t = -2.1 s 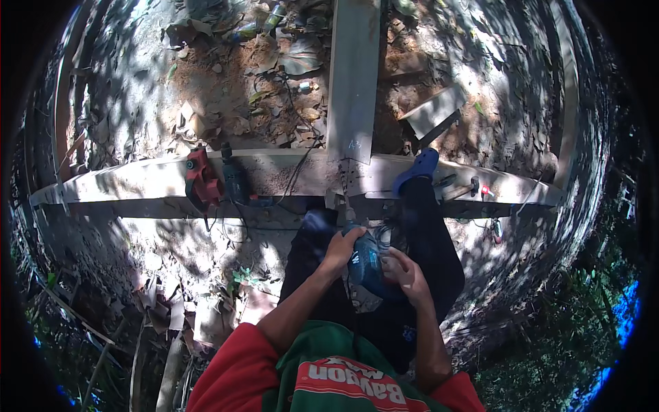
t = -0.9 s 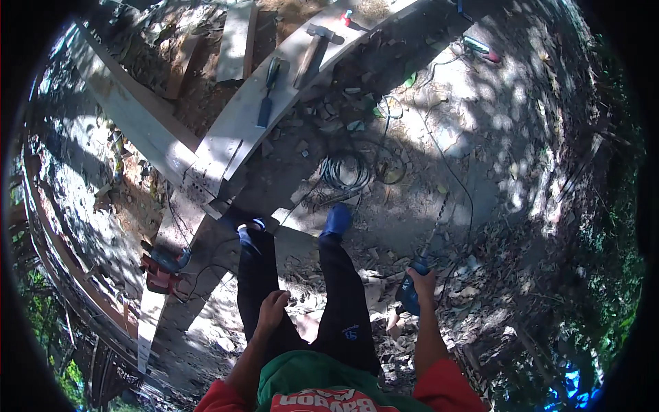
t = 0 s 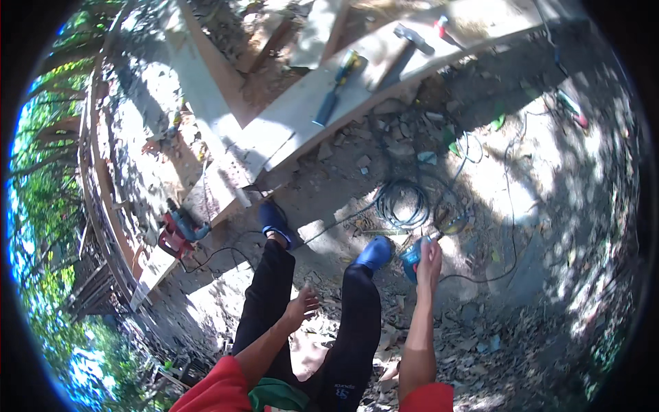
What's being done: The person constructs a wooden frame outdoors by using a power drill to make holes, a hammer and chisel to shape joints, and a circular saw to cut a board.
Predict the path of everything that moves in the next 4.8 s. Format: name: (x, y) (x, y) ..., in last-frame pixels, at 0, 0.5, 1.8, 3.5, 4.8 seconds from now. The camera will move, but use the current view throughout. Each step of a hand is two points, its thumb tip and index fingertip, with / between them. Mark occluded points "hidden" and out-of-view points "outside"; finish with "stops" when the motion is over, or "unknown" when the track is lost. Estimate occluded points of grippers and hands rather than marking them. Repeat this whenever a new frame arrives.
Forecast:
blue corded power drill: (416, 257) (411, 270) (352, 171) hidden hidden
chisel with yellow-black handle: (339, 87) (339, 87) (339, 87) (247, 210) (222, 292)
hammer with wooden handle: (402, 54) (402, 54) (402, 54) (402, 54) (425, 62)
left hand: (307, 287)/(317, 296) (306, 252)/(334, 242) (288, 291)/(281, 284) (251, 204)/(262, 207) (269, 318)/(275, 328)
right hand: (427, 242)/(432, 241) (413, 263)/(417, 273) (338, 179)/(356, 176) (286, 219)/(298, 227) (424, 91)/(438, 107)

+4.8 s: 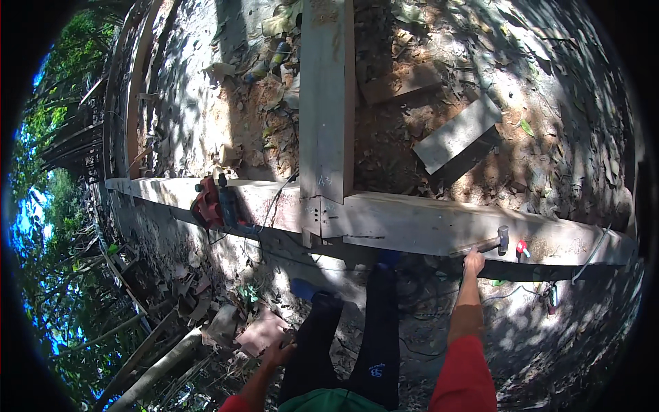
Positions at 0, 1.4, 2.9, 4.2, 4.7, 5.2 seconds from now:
chisel with yellow-black handle: (285, 342) (308, 325) (247, 323) (430, 207) (442, 189) (424, 228)
hammer with wooden handle: (488, 245) (426, 250) (295, 227) (271, 184) (263, 187) (256, 213)
left hand: (295, 347)/(289, 347) (322, 328)/(319, 326) (254, 318)/(256, 328) (382, 227)/(397, 245) (395, 211)/(411, 235) (390, 226)/(402, 241)
right hand: (471, 244)/(468, 255) (419, 257)/(428, 258) (327, 225)/(343, 225) (273, 186)/(269, 191) (264, 188)/(264, 197) (256, 198)/(252, 206)

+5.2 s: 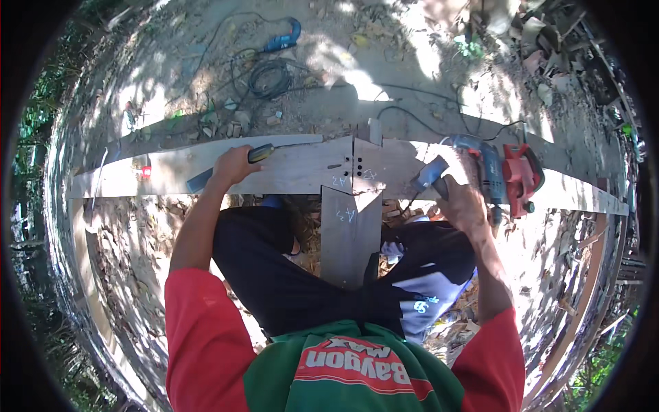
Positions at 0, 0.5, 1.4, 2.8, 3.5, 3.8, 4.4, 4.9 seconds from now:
chisel with yellow-black handle: (235, 166) (232, 184) (325, 132) (316, 132) (332, 130) (331, 123) (354, 119) (353, 122)
hammer with wooden handle: (439, 182) (399, 279) (366, 250) (372, 257) (375, 258) (373, 257) (377, 260) (376, 262)
left hand: (263, 167)/(251, 150) (279, 212)/(258, 172) (345, 101)/(338, 109) (323, 104)/(324, 114) (343, 114)/(336, 116) (350, 111)/(338, 109) (381, 110)/(369, 112) (378, 112)/(367, 116)
right hand: (440, 201)/(448, 188) (386, 269)/(389, 268) (353, 249)/(361, 245) (357, 257)/(364, 249) (357, 257)/(364, 248) (357, 257)/(363, 246) (361, 259)/(367, 247) (361, 258)/(366, 252)

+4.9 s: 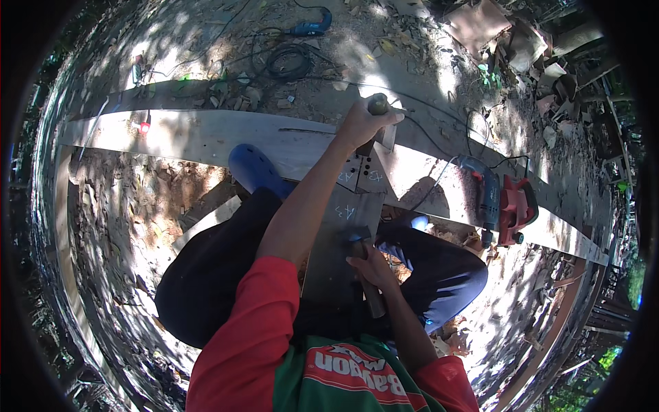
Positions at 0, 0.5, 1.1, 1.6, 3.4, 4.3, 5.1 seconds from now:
hammer with wooden handle: (364, 265) (365, 265) (365, 267) (366, 267) (608, 100) (415, 137) (366, 235)
left hand: (401, 117)/(388, 119) (400, 116)/(387, 116) (403, 115)/(387, 114) (405, 117)/(390, 114) (404, 130)/(394, 122) (401, 136)/(394, 126) (331, 174)/(332, 169)

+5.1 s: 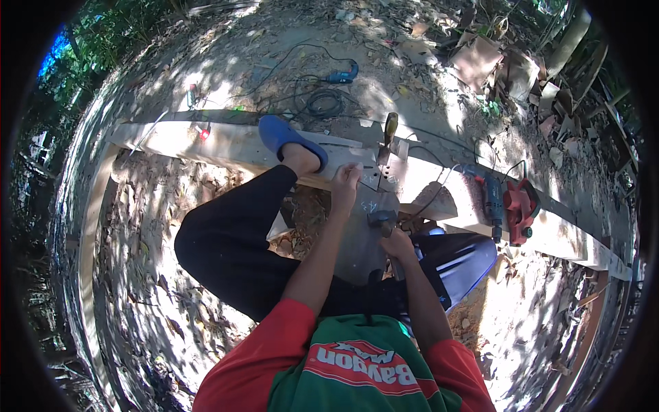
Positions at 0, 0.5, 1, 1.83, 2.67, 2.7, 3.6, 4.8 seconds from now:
chisel with yellow-black handle: (387, 139) (387, 139) (377, 130) (396, 149) (402, 158) (402, 158) (399, 154) (391, 152)
hammer with wooden handle: (388, 237) (383, 242) (387, 245) (399, 249) (399, 259) (399, 259) (401, 257) (456, 146)
left hand: (359, 166)/(359, 166) (351, 125)/(339, 109) (388, 123)/(384, 127) (429, 149)/(420, 141) (433, 164)/(427, 155) (433, 165)/(427, 155) (427, 157)/(419, 148) (420, 155)/(413, 146)
right hand: (383, 240)/(391, 243) (376, 251)/(389, 246) (377, 262)/(390, 254) (387, 251)/(394, 245) (387, 255)/(397, 252) (387, 254)/(397, 251) (389, 256)/(401, 252) (443, 148)/(451, 137)

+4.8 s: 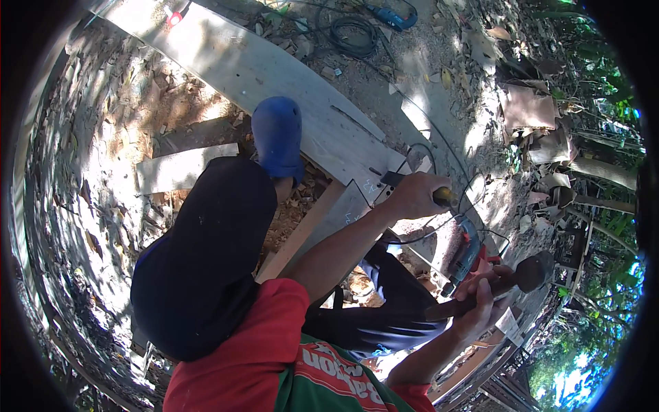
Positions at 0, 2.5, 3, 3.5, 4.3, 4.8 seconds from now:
chisel with yellow-black handle: (420, 190) (416, 165) (422, 154) (418, 170) (415, 174) (416, 176)
hammer with wooden handle: (496, 286) hidden (377, 265) (362, 266) stops
left hand: (445, 210)/(444, 193) (416, 181)/(414, 171) (434, 172)/(425, 165) (435, 186)/(429, 177) (434, 192)/(427, 182) (433, 193)/(425, 182)
right hand: (486, 280)/(498, 265) (585, 258)/(588, 254) (366, 265)/(370, 267) (350, 271)/(355, 272) stops

